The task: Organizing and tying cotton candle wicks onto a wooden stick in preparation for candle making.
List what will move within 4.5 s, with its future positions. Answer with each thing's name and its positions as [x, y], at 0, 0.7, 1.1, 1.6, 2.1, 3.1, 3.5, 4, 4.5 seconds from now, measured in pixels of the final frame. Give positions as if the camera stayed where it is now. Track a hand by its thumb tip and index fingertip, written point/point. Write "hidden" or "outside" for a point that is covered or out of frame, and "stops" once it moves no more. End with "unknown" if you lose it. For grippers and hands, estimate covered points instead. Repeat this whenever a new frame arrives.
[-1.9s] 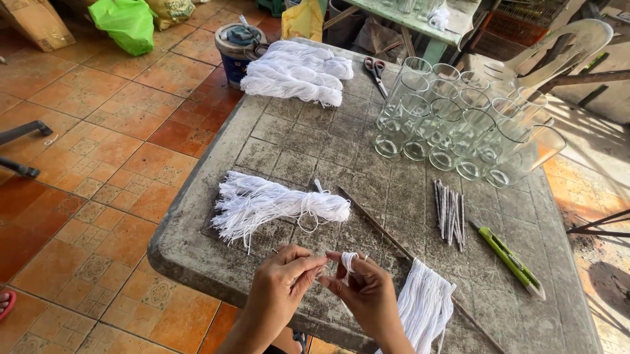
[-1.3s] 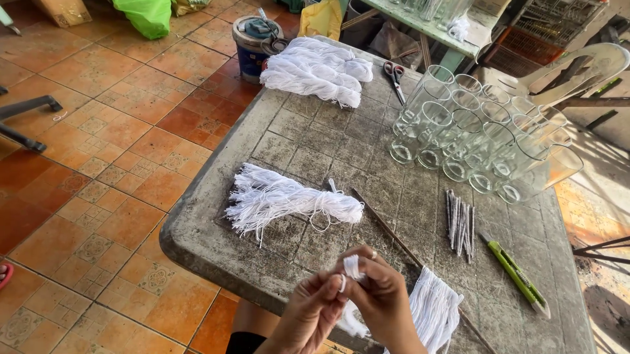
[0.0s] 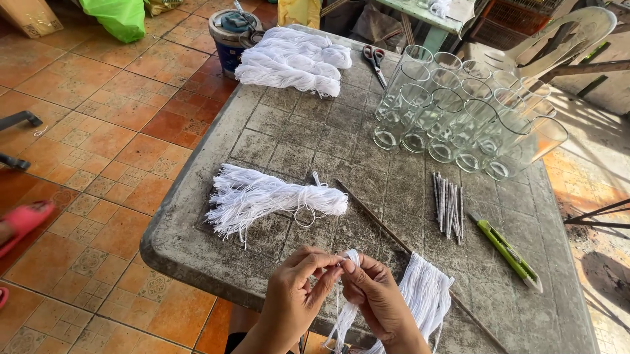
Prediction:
left hand: [340, 271]/[342, 258] [318, 260]/[321, 258] [329, 264]/[327, 265] [329, 263]/[328, 264] [323, 255]/[325, 254] [332, 267]/[329, 267] [324, 263]/[323, 267] [335, 272]/[334, 265] [339, 273]/[336, 273]
right hand: [346, 265]/[346, 271] [345, 267]/[345, 268] [334, 273]/[337, 255] [341, 267]/[343, 265] [327, 273]/[325, 265] [342, 262]/[343, 272] [335, 269]/[337, 269] [340, 270]/[341, 269] [348, 264]/[346, 259]

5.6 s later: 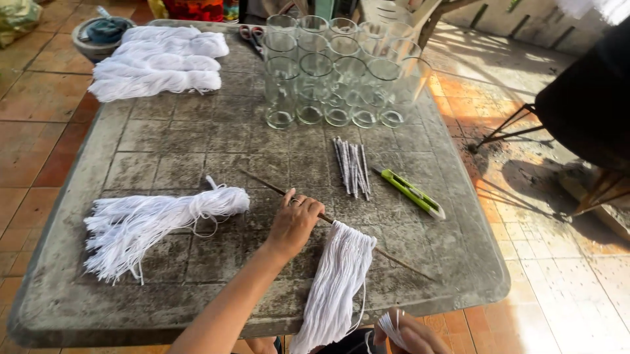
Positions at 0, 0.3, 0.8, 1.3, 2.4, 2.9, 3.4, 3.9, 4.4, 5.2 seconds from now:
wooden stick hung with white wicks: [337, 225] [299, 224] [229, 271] [250, 271] [293, 270] [301, 270] [319, 250] [292, 246] stops
small bunch of looped white wicks: [365, 303] [400, 300] [374, 292] [363, 290] [338, 295] [339, 297] hidden hidden hidden hidden
single white cotton wick: hidden hidden hidden hidden hidden hidden hidden [190, 233] [173, 234] [216, 292]
left hand: [315, 219]/[319, 214] [269, 234]/[280, 215] [222, 279]/[216, 264] [239, 282]/[237, 266] [283, 276]/[280, 265] [294, 280]/[290, 268] [311, 248]/[311, 246] [203, 240]/[190, 240] [199, 253]/[193, 250] [218, 285]/[222, 285]

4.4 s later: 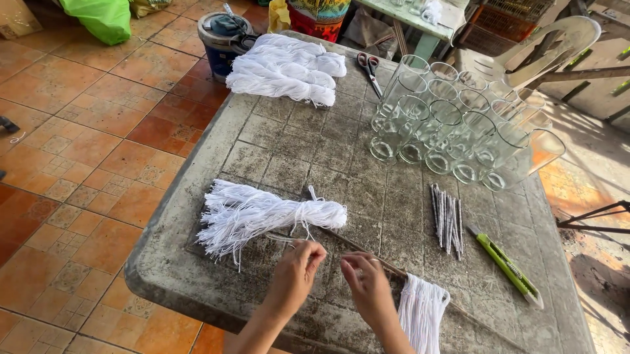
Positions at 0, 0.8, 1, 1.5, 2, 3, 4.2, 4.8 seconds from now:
single white cotton wick: [303, 234] [344, 306] [330, 317] [318, 310] [362, 292] [331, 303] outside [366, 332]
left hand: [320, 259]/[319, 256] [340, 299]/[342, 301] [319, 312]/[319, 319] [371, 328]/[378, 307] [302, 266]/[300, 255] [274, 283]/[270, 278] [348, 317]/[344, 316] [372, 351]/[369, 310]
right hand: [345, 268]/[342, 265] [411, 318]/[391, 315] [423, 312]/[408, 310] [372, 318]/[369, 329] [398, 314]/[409, 339] [391, 305]/[387, 313] [348, 321]/[342, 313] [377, 301]/[373, 301]

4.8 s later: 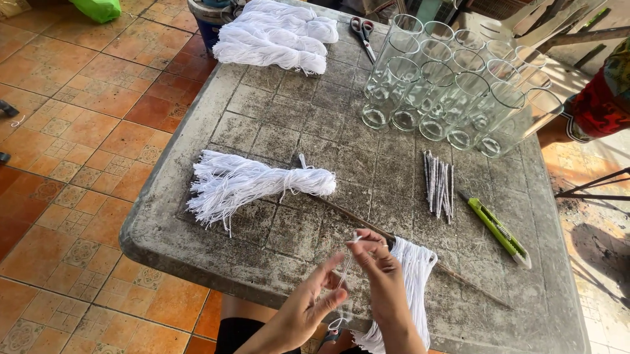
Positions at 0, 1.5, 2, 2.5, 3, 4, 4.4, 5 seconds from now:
single white cotton wick: [344, 280] [330, 280] [317, 281] [346, 264] [349, 259] [342, 264] [344, 261] [335, 272]
left hand: [343, 292]/[345, 260] [330, 280]/[337, 286] [343, 267]/[346, 259] [357, 275]/[347, 267] [348, 256]/[350, 253] [341, 261]/[343, 255] [342, 260]/[341, 259] [329, 255]/[332, 260]
right hand: [355, 252]/[352, 253] [329, 277]/[320, 267] [347, 272]/[350, 267] [354, 259]/[362, 252] [356, 260]/[364, 248] [348, 258]/[354, 244] [356, 253]/[343, 248] [345, 265]/[345, 267]

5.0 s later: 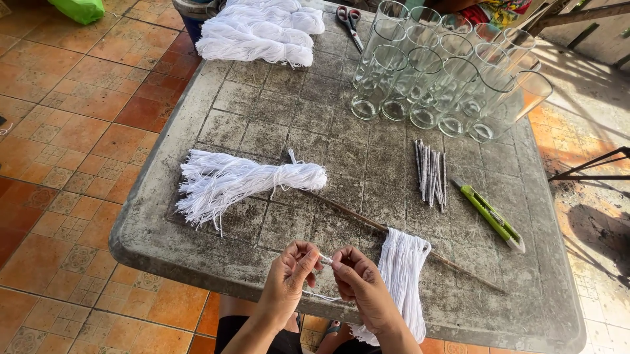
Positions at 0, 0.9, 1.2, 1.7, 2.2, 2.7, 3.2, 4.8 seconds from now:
single white cotton wick: [324, 270] [323, 285] [325, 284] [335, 274] [341, 264] [323, 270] [319, 269] [347, 288]
left hand: [317, 254]/[320, 259] [323, 262]/[320, 270] [317, 270]/[311, 263] [315, 248]/[309, 238] [330, 280]/[329, 290] [324, 266]/[314, 253] [292, 202]/[288, 187] [308, 226]/[328, 198]
right hand: [334, 263]/[334, 265] [325, 265]/[323, 262] [329, 261]/[324, 259] [353, 244]/[327, 247] [370, 234]/[334, 219] [337, 238]/[307, 227] [345, 212]/[330, 218] [342, 263]/[345, 269]

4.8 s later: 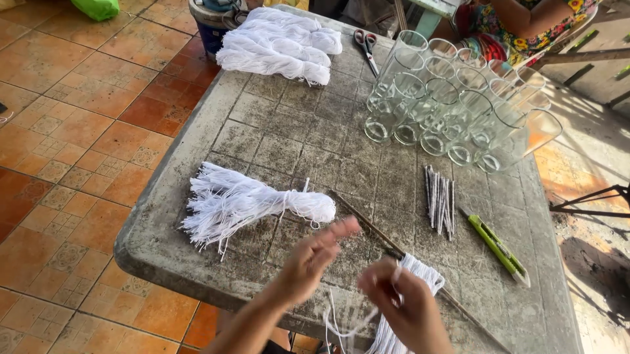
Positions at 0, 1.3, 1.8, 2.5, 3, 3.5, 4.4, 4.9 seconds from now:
single white cotton wick: [369, 317] [357, 258] [353, 259] [350, 261] [395, 298] [358, 261] [370, 304] [368, 315]
single white cotton wick: [332, 313] [340, 279] [339, 279] [332, 284] [345, 261] [343, 301] [307, 308] [345, 313]
left hand: [330, 249]/[350, 222] [262, 257]/[256, 254] [261, 260]/[255, 255] [250, 257]/[258, 247] [287, 271]/[292, 267] [312, 291]/[321, 285] [359, 329]/[354, 339] [342, 277]/[337, 276]
right hand: [365, 291]/[368, 297] [275, 260]/[279, 255] [269, 266]/[276, 258] [274, 262]/[276, 262] [398, 253]/[406, 249] [330, 272]/[328, 265] [350, 273]/[351, 268] [350, 287]/[351, 284]

